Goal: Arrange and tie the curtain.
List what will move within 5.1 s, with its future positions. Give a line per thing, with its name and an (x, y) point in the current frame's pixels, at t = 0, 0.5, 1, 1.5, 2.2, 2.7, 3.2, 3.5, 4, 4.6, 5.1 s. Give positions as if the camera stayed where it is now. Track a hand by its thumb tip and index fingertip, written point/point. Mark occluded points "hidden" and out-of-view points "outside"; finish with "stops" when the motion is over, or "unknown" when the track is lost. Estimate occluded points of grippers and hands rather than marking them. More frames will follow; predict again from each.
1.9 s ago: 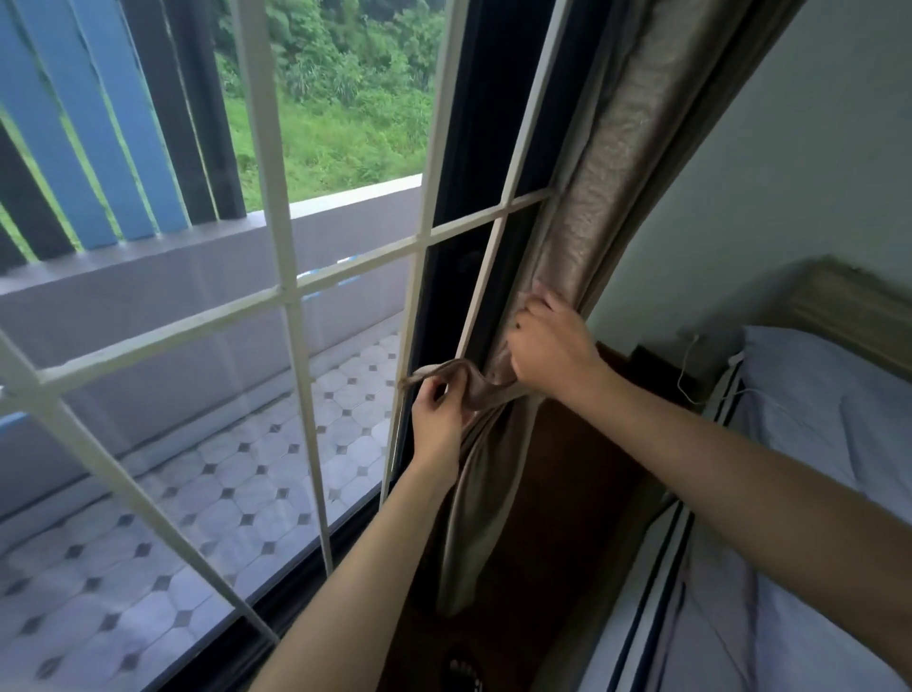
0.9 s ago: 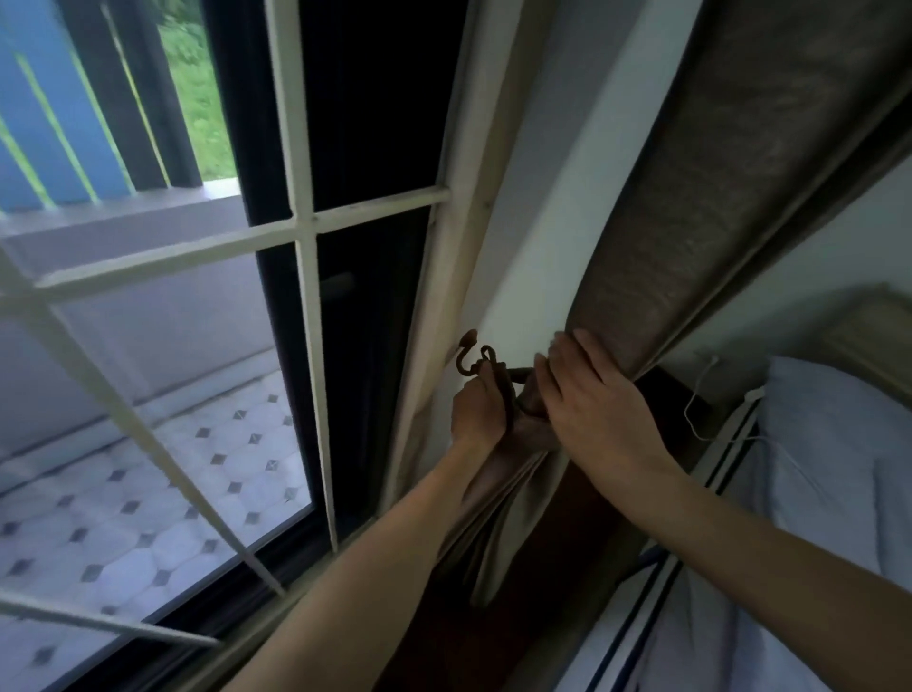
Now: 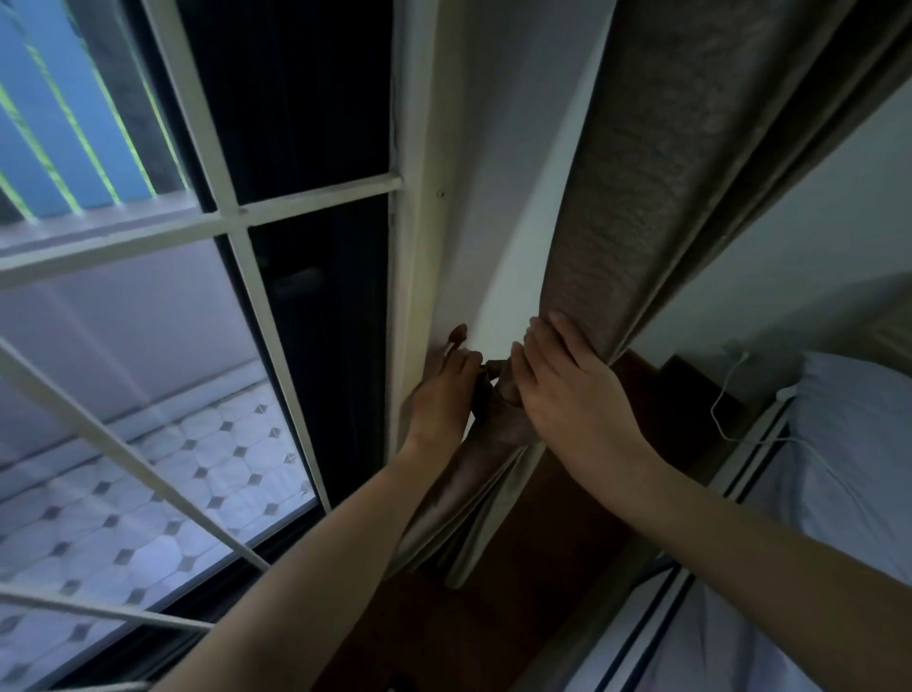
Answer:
brown pleated curtain: (627, 243) (613, 241) (534, 233) (525, 231) (489, 251) (505, 258) (496, 247) (497, 242) (498, 254) (485, 267) (508, 289)
brown fabric curtain tieback: (502, 417) (496, 418) (499, 404) (494, 423) (470, 437) (470, 437) (471, 430) stops
left hand: (467, 378)/(472, 355) (462, 411)/(471, 361) (495, 452)/(493, 426) (467, 401)/(466, 390) (433, 461)/(415, 473) (439, 474)/(424, 452) (450, 418)/(448, 412) (471, 395)/(440, 380) (417, 474)/(407, 461) (406, 463)/(397, 470) outside/(179, 673)
right hand: (540, 391)/(540, 345) (535, 397)/(524, 362) (534, 438)/(531, 413) (527, 399)/(530, 389) (479, 447)/(477, 446) (513, 461)/(516, 437) (502, 415)/(494, 402) (519, 368)/(513, 343) (480, 466)/(487, 445) (478, 459)/(472, 472) (291, 653)/(336, 604)

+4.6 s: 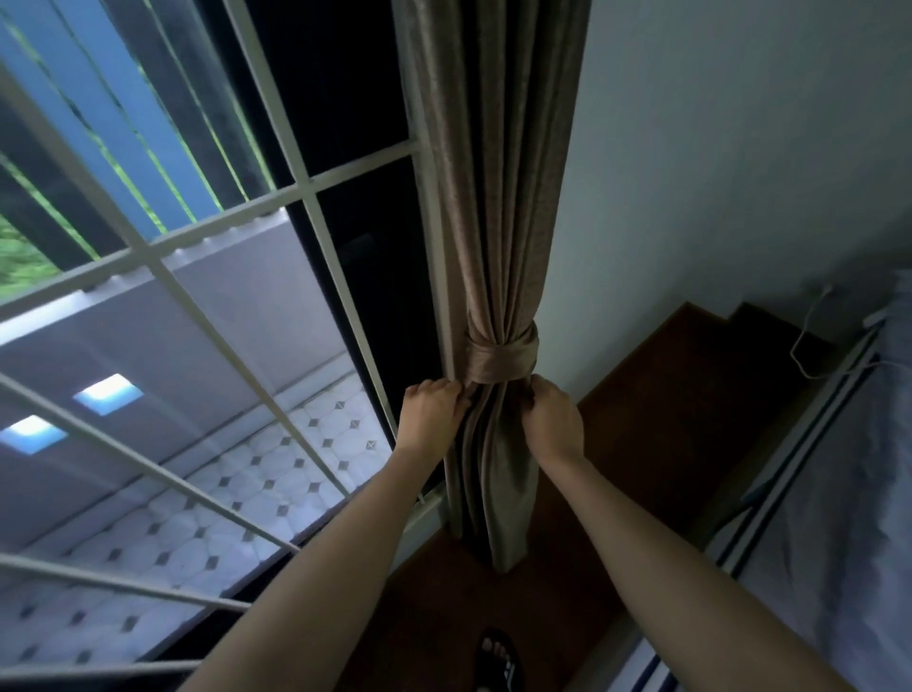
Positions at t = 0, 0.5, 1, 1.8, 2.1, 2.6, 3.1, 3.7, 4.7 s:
brown pleated curtain: (502, 214) (526, 230) (526, 230) hidden hidden hidden hidden hidden hidden
left hand: (461, 398)/(455, 406) (317, 579)/(308, 571) outside unknown
right hand: (525, 390)/(521, 402) (389, 557)/(420, 526) outside unknown

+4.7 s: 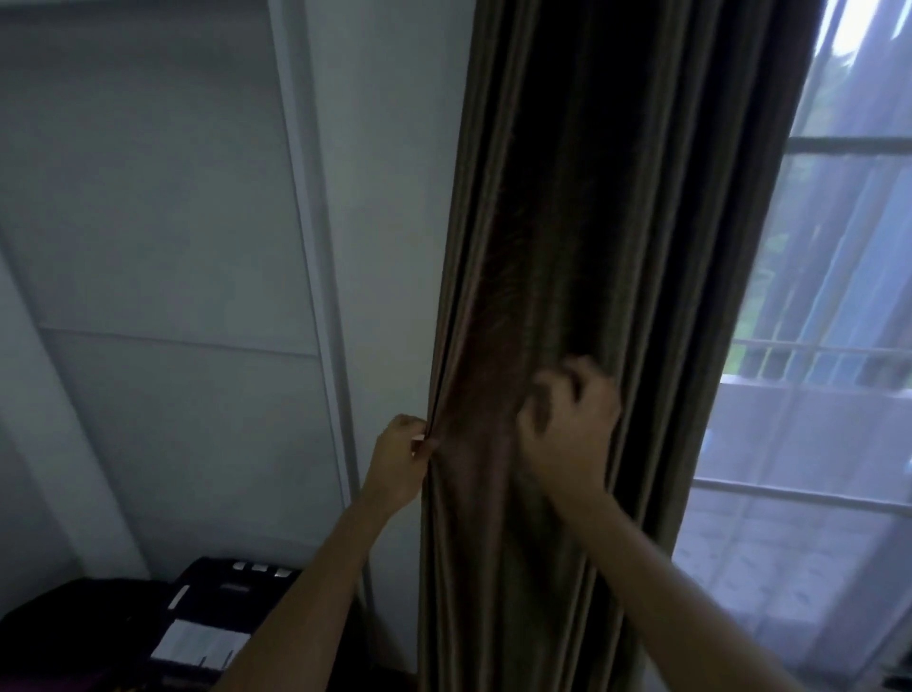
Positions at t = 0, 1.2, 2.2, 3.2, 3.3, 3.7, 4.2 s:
brown pleated curtain: (577, 357) (587, 372) (588, 363) (592, 372) stops
left hand: (428, 437)/(438, 438) (477, 448)/(492, 447) (492, 441)/(475, 458) (511, 456)/(504, 468) (498, 450)/(491, 467) (500, 446)/(505, 449) (497, 446)/(495, 462)
right hand: (530, 405)/(544, 381) (498, 520)/(485, 480) (586, 456)/(594, 397) (506, 547)/(501, 482) (502, 527)/(505, 470) (654, 409)/(701, 362) (557, 528)/(554, 495)

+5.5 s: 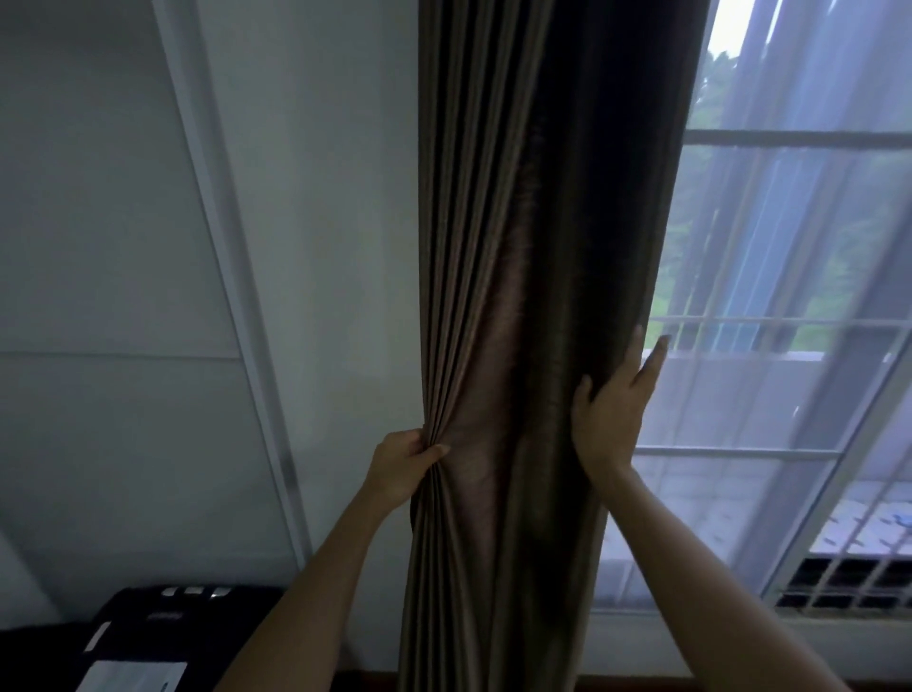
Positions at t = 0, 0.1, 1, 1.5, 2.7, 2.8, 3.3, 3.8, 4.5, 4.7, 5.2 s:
brown pleated curtain: (527, 350) (520, 355) (478, 373) (490, 391) (497, 387) (495, 388) (483, 393) (501, 391) (496, 392) (492, 384) (494, 381)
brown fabric curtain tieback: (415, 514) (415, 514) (415, 514) (415, 514) (415, 514) (415, 514) (415, 514) (427, 524) (446, 531) (462, 542) (457, 551)
left hand: (446, 447)/(444, 452) (450, 448)/(451, 446) (450, 441)/(456, 452) (476, 447)/(470, 453) (483, 492)/(469, 451) (485, 501)/(476, 463) (476, 516)/(472, 480) (420, 487)/(415, 472) (449, 514)/(459, 519) (460, 525)/(476, 536) (455, 532)/(437, 536)
right hand: (593, 382)/(636, 331) (607, 389)/(626, 339) (467, 534)/(456, 472) (453, 532)/(481, 484) (506, 486)/(529, 435) (500, 488)/(522, 435) (478, 490)/(486, 447) (494, 471)/(505, 454) (486, 467)/(505, 434) (480, 472)/(501, 438) (476, 483)/(497, 450)

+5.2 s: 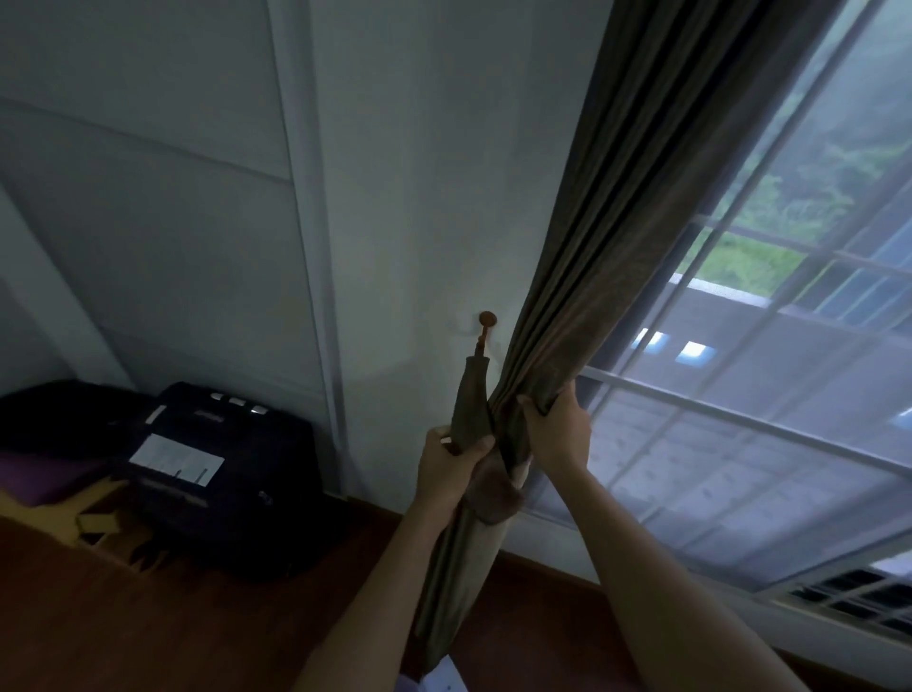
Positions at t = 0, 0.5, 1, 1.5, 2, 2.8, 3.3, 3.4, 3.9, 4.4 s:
brown pleated curtain: (584, 285) (572, 296) (569, 301) (568, 306) (566, 309) (566, 306) (544, 297) (541, 294) (549, 303) (545, 297)
brown fabric curtain tieback: (482, 449) (512, 468) (527, 450) (552, 450) (588, 431) (604, 411) (556, 403) (561, 394) (546, 389) (551, 389)
left hand: (488, 440)/(467, 435) (506, 443)/(515, 456) (500, 434)/(475, 424) (537, 432)/(522, 378) (541, 422)/(530, 391) (539, 412)/(519, 386) (524, 414)/(497, 388) (511, 411)/(499, 397) (492, 390)/(490, 375) (487, 383)/(478, 382)
right hand: (526, 396)/(560, 367) (527, 397)/(559, 368) (517, 418)/(541, 386) (551, 435)/(535, 399) (543, 419)/(550, 412) (579, 422)/(572, 422) (516, 433)/(510, 407) (504, 435)/(504, 404) (498, 423)/(504, 394) (501, 426)/(522, 408)

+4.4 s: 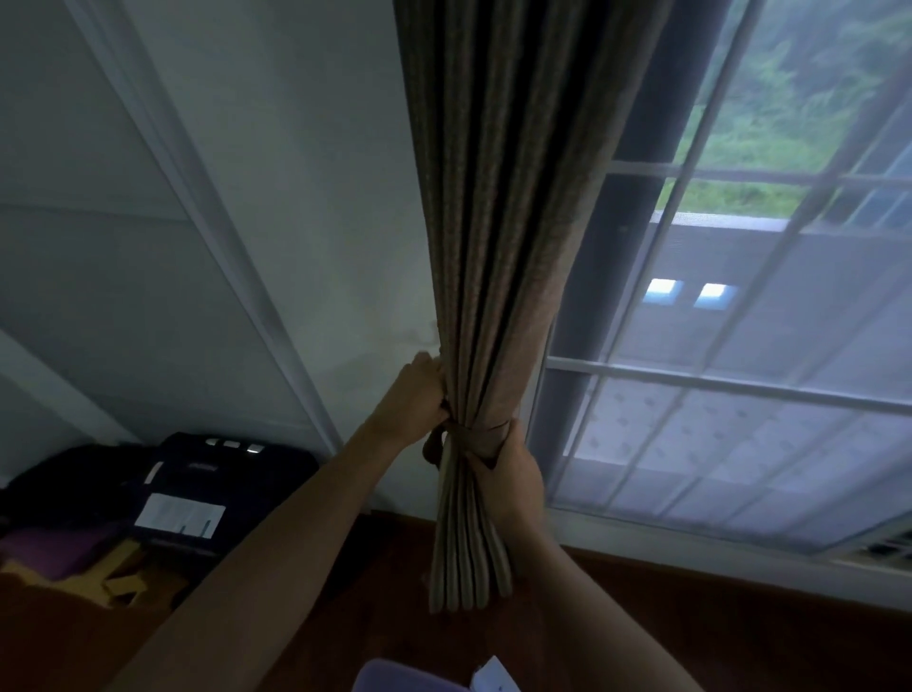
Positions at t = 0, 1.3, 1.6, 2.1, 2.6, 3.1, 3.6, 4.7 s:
brown pleated curtain: (499, 293) (532, 287) (521, 294) (524, 291) (530, 269) (402, 243) (356, 241) (497, 274)
brown fabric curtain tieback: (477, 437) (469, 458) (480, 469) (531, 468) (618, 468) (518, 438) (426, 410) (486, 425)
left hand: (449, 404)/(439, 405) (440, 419)/(455, 425) (458, 421)/(459, 434) (458, 430)/(460, 444) (582, 407)/(595, 372) (490, 417)/(466, 386) (408, 408)/(395, 369) (442, 431)/(440, 410)
right hand: (473, 449)/(495, 422) (471, 466)/(469, 463) (498, 497)/(483, 472) (599, 493)/(581, 490) (690, 496)/(683, 490) (577, 395)/(567, 399) (447, 355)/(437, 343) (518, 409)/(514, 385)

